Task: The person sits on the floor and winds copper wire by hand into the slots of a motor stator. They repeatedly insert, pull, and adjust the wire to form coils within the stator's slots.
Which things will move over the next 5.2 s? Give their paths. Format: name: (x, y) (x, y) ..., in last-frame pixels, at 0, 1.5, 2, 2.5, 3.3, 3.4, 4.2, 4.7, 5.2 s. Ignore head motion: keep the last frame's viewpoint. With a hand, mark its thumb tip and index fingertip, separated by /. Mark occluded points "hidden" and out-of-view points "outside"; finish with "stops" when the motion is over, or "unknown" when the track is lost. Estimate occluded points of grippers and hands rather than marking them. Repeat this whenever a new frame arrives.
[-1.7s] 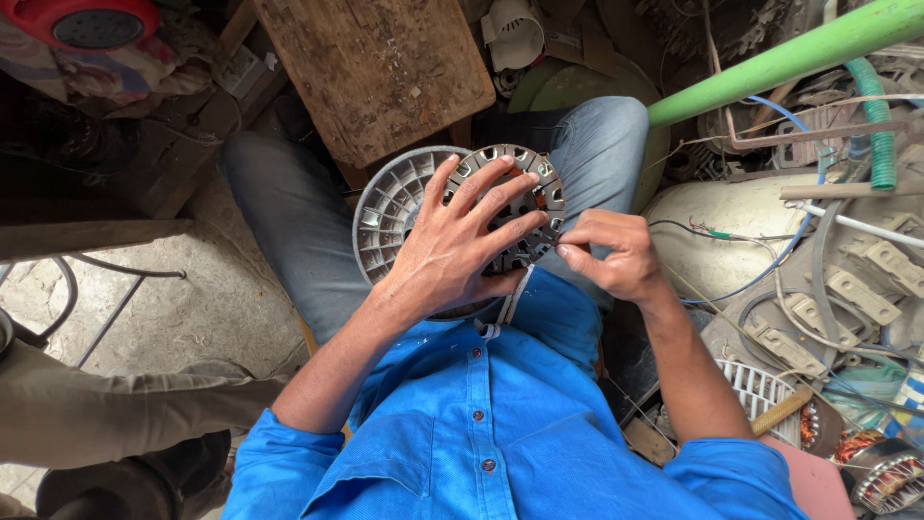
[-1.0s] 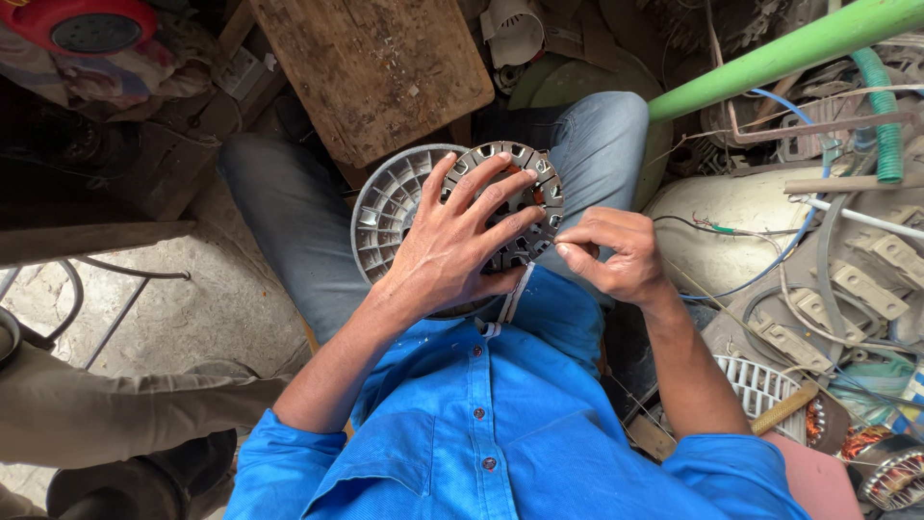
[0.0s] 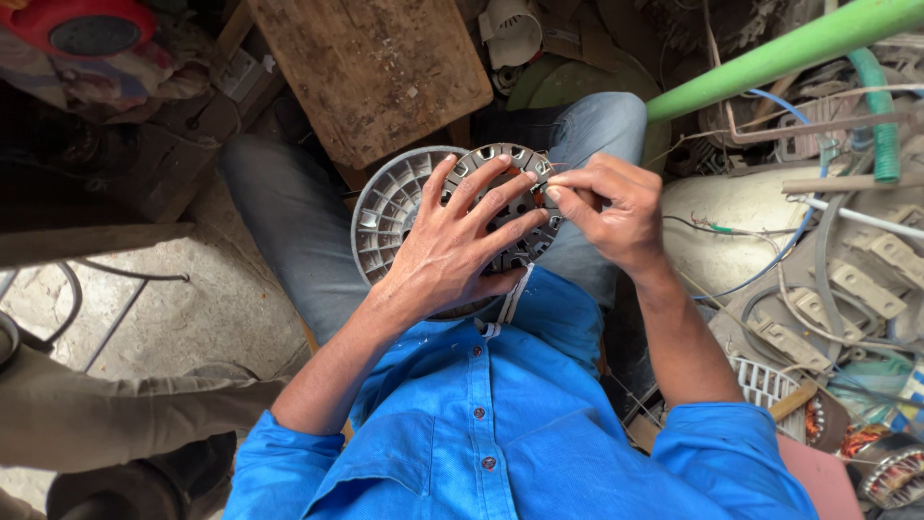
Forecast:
thin copper wire: (544, 185) (564, 201) (555, 241) (534, 229) (565, 206) (564, 207) (556, 238) (556, 242) (564, 211)
right hand: (554, 189)/(558, 180) (557, 208)/(554, 199) (563, 247)/(563, 239) (542, 233)/(541, 223) (570, 208)/(572, 201) (573, 209)/(573, 203) (553, 245)/(548, 237) (569, 250)/(564, 239) (563, 215)/(559, 202)

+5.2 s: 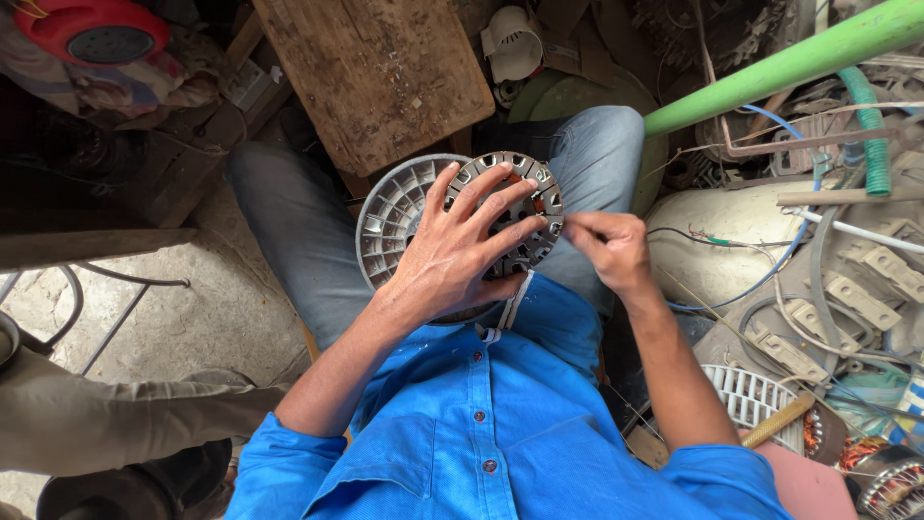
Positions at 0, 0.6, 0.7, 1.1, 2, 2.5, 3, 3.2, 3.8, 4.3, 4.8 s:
round metal motor stator: (502, 215) (502, 215) (501, 215) (502, 216) (506, 211) (499, 212) (501, 209) (506, 214) (512, 242) (515, 226) (498, 200)
thin copper wire: (563, 221) (554, 250) (556, 243) (553, 250) (536, 223) (542, 203) (541, 200) (543, 203) (549, 230) (550, 217) (533, 189)
left hand: (518, 283)/(542, 220) (518, 284)/(542, 222) (519, 284)/(541, 221) (518, 283)/(539, 223) (513, 282)/(533, 214) (514, 276)/(535, 218) (514, 273)/(537, 210) (359, 205)/(344, 171) (337, 299)/(294, 300) (342, 289)/(279, 285) (352, 298)/(282, 288)
right hand: (562, 224)/(558, 212) (556, 252)/(555, 250) (558, 251)/(557, 246) (565, 255)/(564, 248) (548, 228)/(546, 219) (553, 207)/(554, 200) (552, 206)/(552, 195) (549, 209)/(552, 198) (560, 237)/(560, 227) (556, 221)/(557, 211) (541, 195)/(541, 182)

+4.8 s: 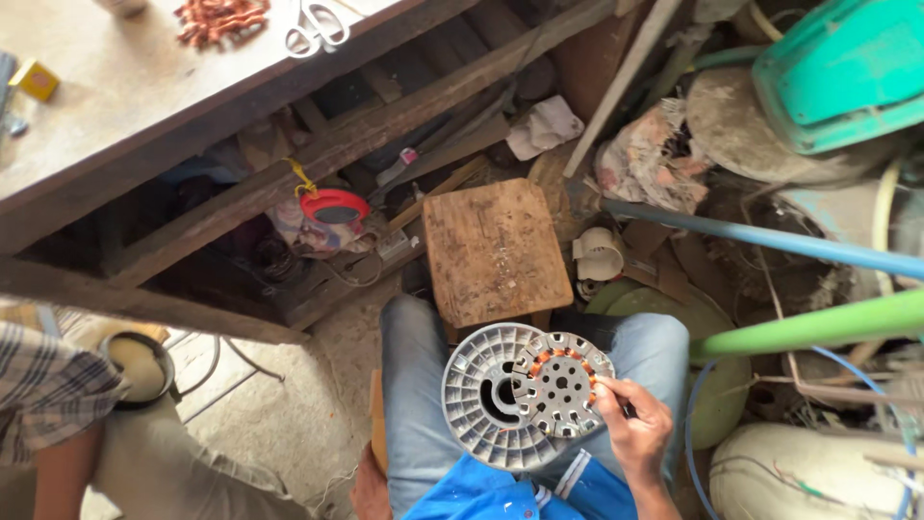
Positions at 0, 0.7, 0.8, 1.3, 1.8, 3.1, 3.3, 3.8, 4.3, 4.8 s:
round metal motor stator: (562, 383) (562, 380) (564, 379) (562, 385) (563, 391) (548, 404) stops
thin copper wire: (593, 381) (597, 379) (599, 379) (594, 383) (596, 389) (603, 407) (595, 403) (609, 408) (605, 435) (600, 437)
left hand: (415, 436)/(362, 409) (406, 346)/(381, 330) (411, 352)/(385, 334) (480, 364)/(464, 329) (556, 457)/(580, 364) (567, 473)/(594, 413) (568, 469)/(591, 406) stops
right hand: (601, 389)/(602, 377) (602, 381)/(601, 373) (602, 379)/(601, 371) (600, 386)/(599, 378) (604, 393)/(602, 386) (609, 406)/(614, 404) (600, 407)/(606, 402) (616, 410)/(618, 407) (598, 443)/(596, 433) (609, 443)/(609, 441)

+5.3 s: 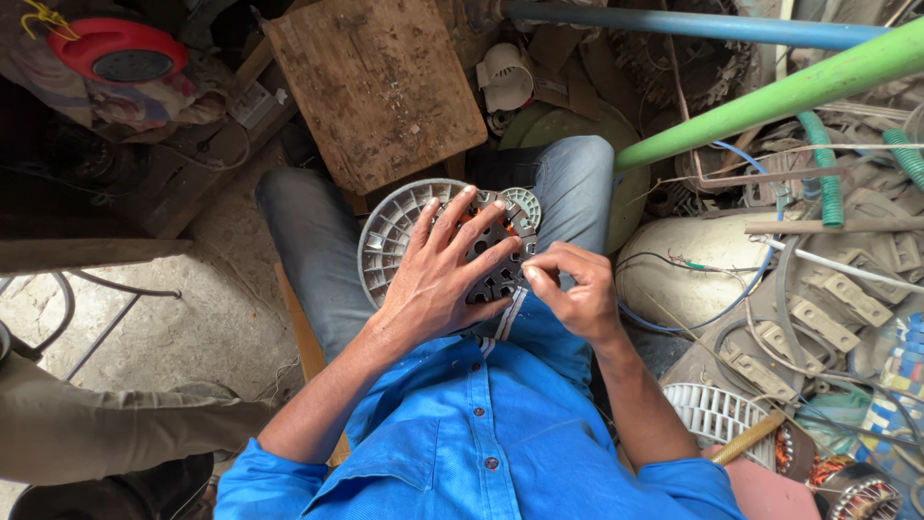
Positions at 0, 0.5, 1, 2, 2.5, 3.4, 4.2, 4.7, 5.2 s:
thin copper wire: (521, 266) (511, 268) (516, 275) (567, 275) (585, 233) (645, 255) (580, 292) (641, 327) (521, 273)
left hand: (510, 302)/(516, 238) (515, 288)/(511, 225) (509, 297)/(511, 257) stops
right hand: (532, 269)/(530, 266) (518, 273)/(517, 263) (526, 282)/(528, 271) (611, 239)/(606, 228) (632, 174)/(631, 159) (769, 199)/(832, 175) (853, 249)/(849, 237) (725, 370)/(731, 341) (526, 285)/(529, 266)

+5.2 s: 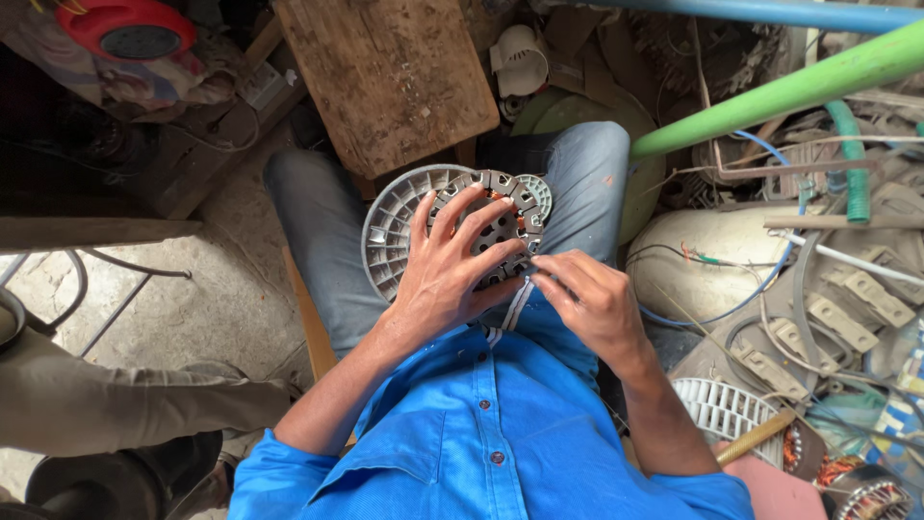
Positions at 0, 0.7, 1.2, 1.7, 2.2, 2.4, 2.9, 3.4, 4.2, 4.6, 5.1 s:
round metal motor stator: (484, 228) (483, 228) (485, 228) (484, 228) (486, 229) (487, 230) (492, 234) stops
thin copper wire: (531, 261) (544, 264) (538, 259) (543, 248) (544, 223) (545, 231) (552, 217) (554, 219) (540, 232) (539, 240) (545, 255)
left hand: (519, 284)/(521, 244) (520, 286)/(518, 250) (518, 287)/(518, 250) (519, 286)/(518, 247) (517, 287)/(518, 245) (521, 286)/(522, 226) (517, 298)/(524, 239) (533, 296)/(522, 234) (544, 290)/(526, 230) (538, 286)/(526, 222) (532, 291)/(533, 244)
right hand: (537, 274)/(540, 254) (547, 270)/(546, 259) (530, 265)/(527, 260) (519, 252)/(509, 241) (540, 231)/(529, 224) (554, 233)/(543, 229) (560, 221)/(551, 222) (567, 217)/(564, 222) (549, 240)/(544, 233) (546, 248)/(539, 239) (552, 262)/(551, 254)

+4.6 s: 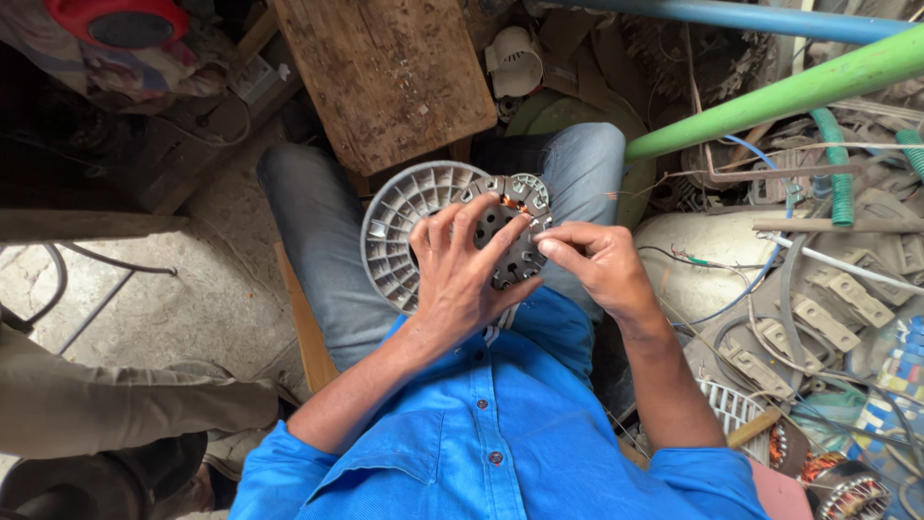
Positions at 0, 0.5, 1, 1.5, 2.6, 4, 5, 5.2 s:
thin copper wire: (536, 240) (541, 254) (548, 250) (551, 250) (552, 252) (554, 226) (553, 223) (539, 233)
left hand: (535, 285)/(525, 221) (529, 290)/(532, 243) (531, 288)/(535, 240) (533, 290)/(536, 241) (533, 291)/(536, 242) (531, 286)/(535, 242) (535, 288)/(537, 244) (536, 288)/(531, 236)
right hand: (543, 248)/(535, 238) (549, 262)/(548, 253) (556, 257)/(555, 250) (559, 258)/(557, 249) (559, 258)/(558, 250) (527, 240)/(518, 226) (561, 223)/(557, 223) (548, 244)/(542, 240)

